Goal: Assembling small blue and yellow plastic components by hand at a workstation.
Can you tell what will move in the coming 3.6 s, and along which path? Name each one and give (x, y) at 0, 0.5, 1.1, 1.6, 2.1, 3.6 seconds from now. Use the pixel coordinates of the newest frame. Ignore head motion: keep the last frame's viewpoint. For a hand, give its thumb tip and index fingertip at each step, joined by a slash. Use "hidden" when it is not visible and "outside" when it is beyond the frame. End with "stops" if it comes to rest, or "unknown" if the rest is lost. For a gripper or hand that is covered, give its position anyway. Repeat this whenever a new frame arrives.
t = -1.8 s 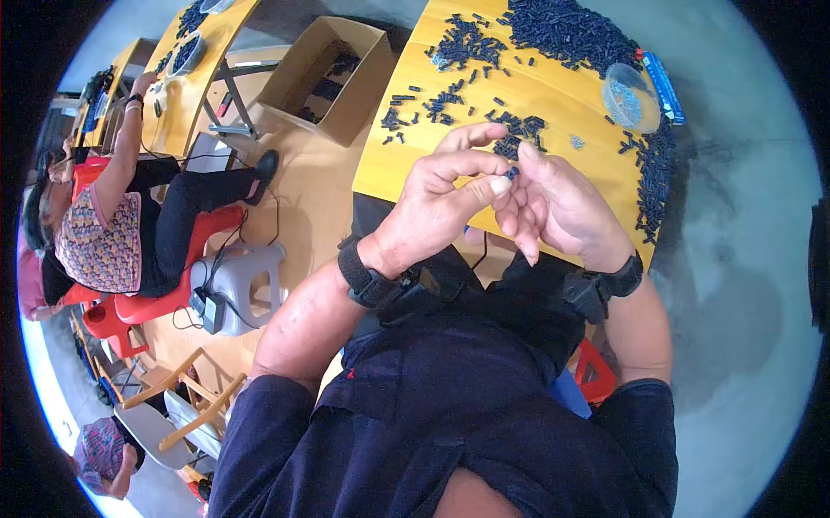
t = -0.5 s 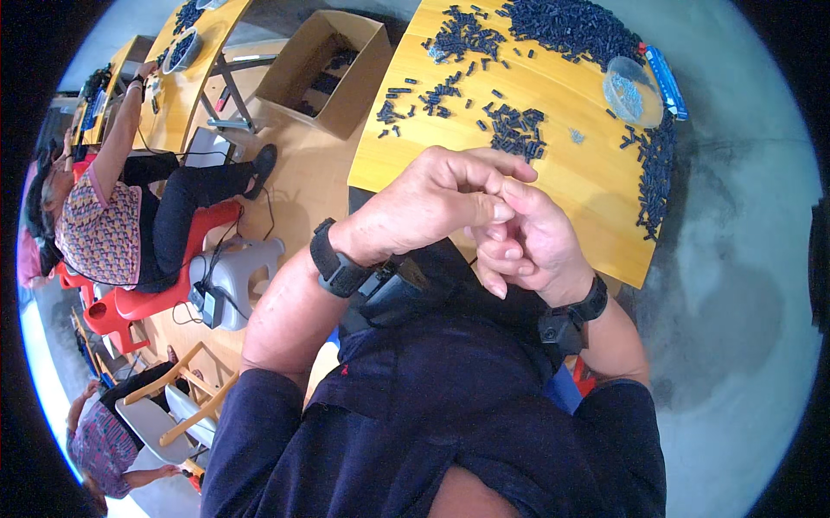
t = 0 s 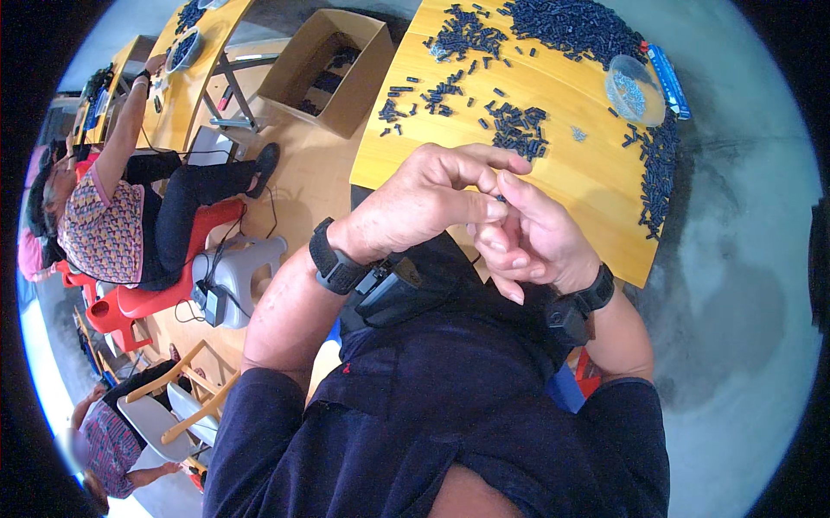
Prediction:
left hand: (503, 211)/(514, 210) (489, 211)/(509, 196) (484, 212)/(498, 197) (491, 196)/(501, 180) (493, 202)/(504, 181) (436, 154)/(435, 153)
right hand: (508, 168)/(505, 240) (485, 173)/(495, 231) (483, 176)/(483, 217) (512, 164)/(481, 207) (516, 162)/(486, 198) (534, 157)/(527, 163)

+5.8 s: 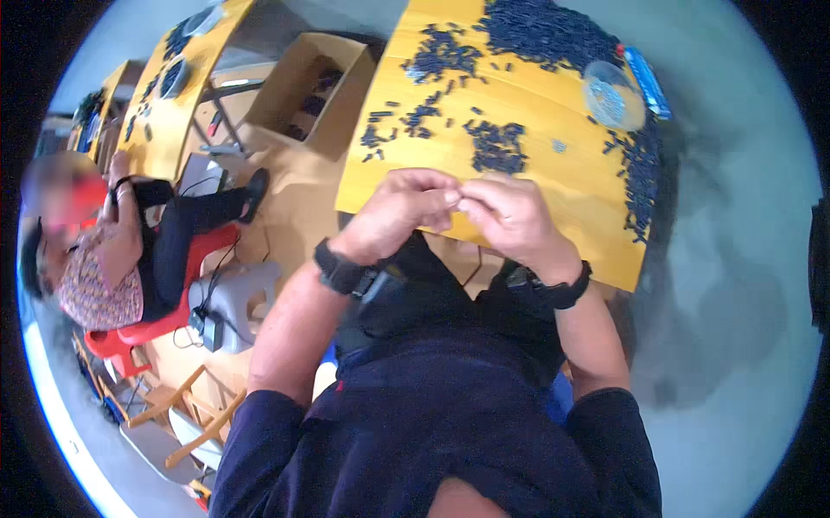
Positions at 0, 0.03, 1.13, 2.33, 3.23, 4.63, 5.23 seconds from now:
small dark blue plastic housing: hidden hidden (446, 216) hidden (448, 195) (477, 209) (481, 222)
tiny light blue insert: hidden hidden hidden hidden hidden (511, 204) (493, 221)
left hand: (453, 191)/(459, 195) (451, 195)/(456, 198) (442, 216)/(444, 217) (437, 212)/(439, 214) (442, 199)/(446, 198) (466, 216)/(472, 210) (471, 229)/(482, 224)
right hand: (465, 204)/(468, 197) (462, 208)/(464, 201) (554, 138)/(556, 141) (545, 122)/(546, 119) (558, 131)/(551, 130) (519, 208)/(509, 202) (504, 222)/(496, 222)

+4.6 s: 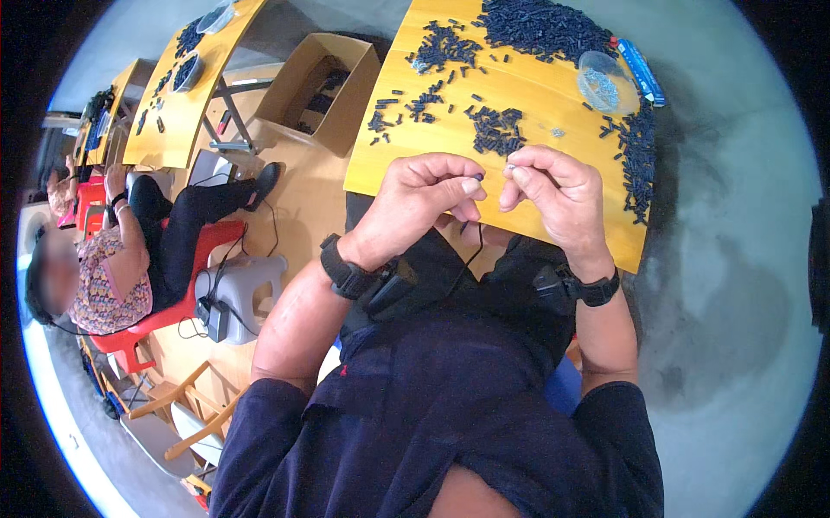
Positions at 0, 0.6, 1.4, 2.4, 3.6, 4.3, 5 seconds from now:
small dark blue plastic housing: (479, 176) (483, 185) (479, 196) (474, 183) (460, 200) (456, 197) (445, 163)
tiny light blue insert: (510, 167) (494, 181) (481, 194) (476, 184) hidden hidden (446, 162)
left hand: (468, 182)/(475, 178) (473, 191)/(484, 188) (477, 200)/(482, 197) (469, 186)/(475, 192) (457, 206)/(462, 207) (454, 203)/(459, 201) (438, 171)/(448, 170)
right hand: (517, 170)/(508, 165) (504, 180)/(496, 182) (490, 189)/(490, 200) (486, 186)/(482, 180) (439, 123)/(440, 120) (428, 125)/(435, 128) (470, 125)/(465, 125)

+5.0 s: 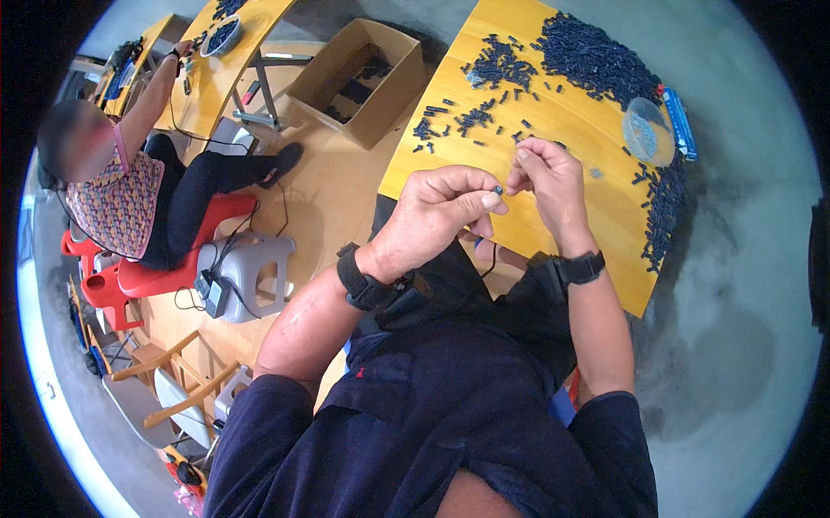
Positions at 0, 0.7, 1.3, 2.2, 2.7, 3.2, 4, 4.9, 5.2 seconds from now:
small dark blue plastic housing: (498, 190) (516, 205) (515, 208) (525, 212) (538, 219) (540, 215) (557, 199) (568, 202) (566, 212)
small dark blue plastic plug: hidden (528, 203) (526, 203) (532, 209) (544, 216) (545, 211) hidden hidden hidden
left hand: (491, 198)/(498, 197) (510, 214)/(519, 211) (509, 216)/(517, 213) (521, 219)/(526, 220) (529, 226)/(536, 227) (533, 219)/(537, 221) (552, 206)/(561, 202) (561, 212)/(572, 209) (563, 225)/(574, 217)
right hand: (521, 152)/(514, 151) (541, 204)/(531, 194) (538, 204)/(530, 198) (539, 213)/(531, 208) (557, 207)/(544, 213) (556, 197)/(548, 207) (573, 182)/(554, 208) (578, 172)/(554, 231) (581, 177)/(560, 243)

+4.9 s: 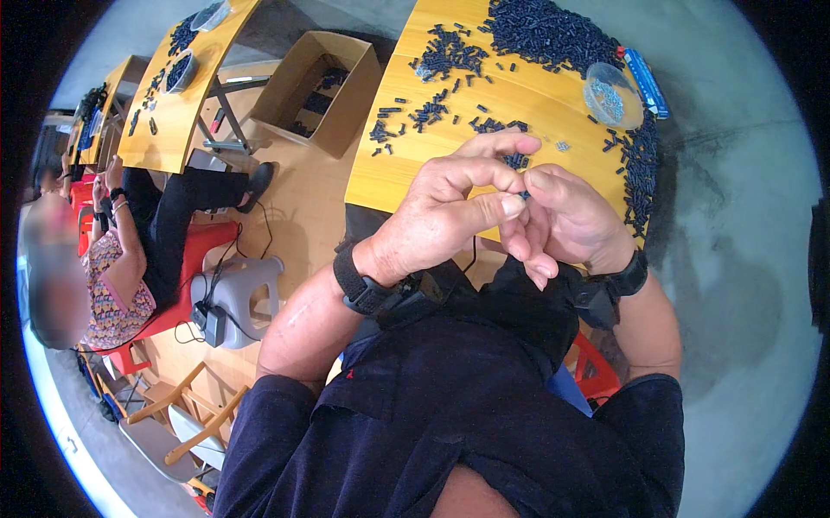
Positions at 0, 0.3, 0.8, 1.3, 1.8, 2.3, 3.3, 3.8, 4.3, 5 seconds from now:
small dark blue plastic housing: (524, 196) (523, 206) (526, 219) (522, 234) (508, 200) (527, 201) (558, 164) (569, 151) hidden hidden
left hand: (518, 207)/(529, 203) (521, 222)/(531, 211) (524, 233)/(536, 229) (517, 243)/(536, 239) (506, 212)/(513, 216) (489, 217)/(495, 204) (430, 182)/(431, 181) (421, 182)/(423, 181) (421, 179)/(424, 177) (419, 177)/(420, 172)
right hand: (531, 163)/(514, 227) (534, 168)/(522, 238) (522, 184)/(525, 248) (507, 193)/(526, 256) (521, 168)/(509, 230) (535, 181)/(525, 212) (577, 191)/(587, 196) (562, 153)/(575, 155) (606, 159)/(615, 168) (500, 157)/(502, 156)

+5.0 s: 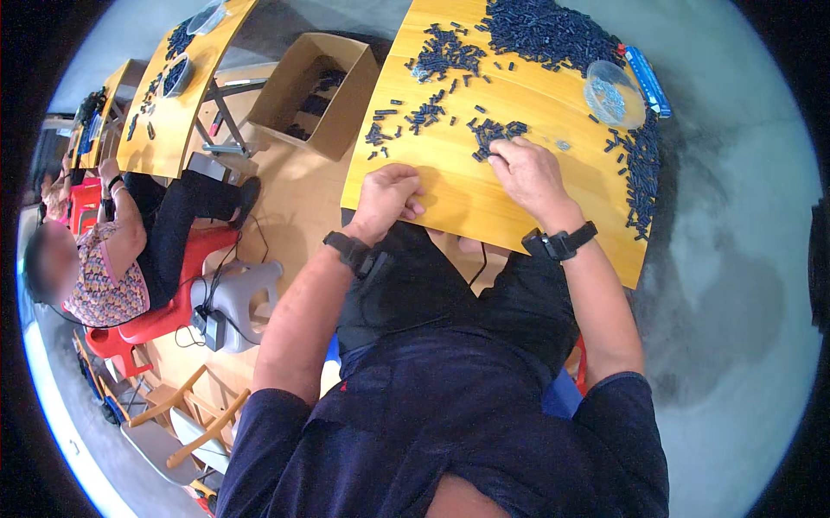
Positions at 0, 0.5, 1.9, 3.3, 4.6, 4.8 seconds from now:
small dark blue plastic housing: hidden hidden (477, 172) (471, 205) (480, 194) (486, 201)
left hand: (416, 180)/(417, 175) (415, 180)/(416, 174) (480, 176)/(484, 170) (465, 206)/(469, 211) (476, 200)/(480, 195) (481, 207)/(487, 201)
right hand: (498, 158)/(500, 157) (478, 158)/(484, 162) (487, 180)/(482, 174) (522, 171)/(520, 164) (512, 185)/(508, 189) (504, 196)/(500, 202)

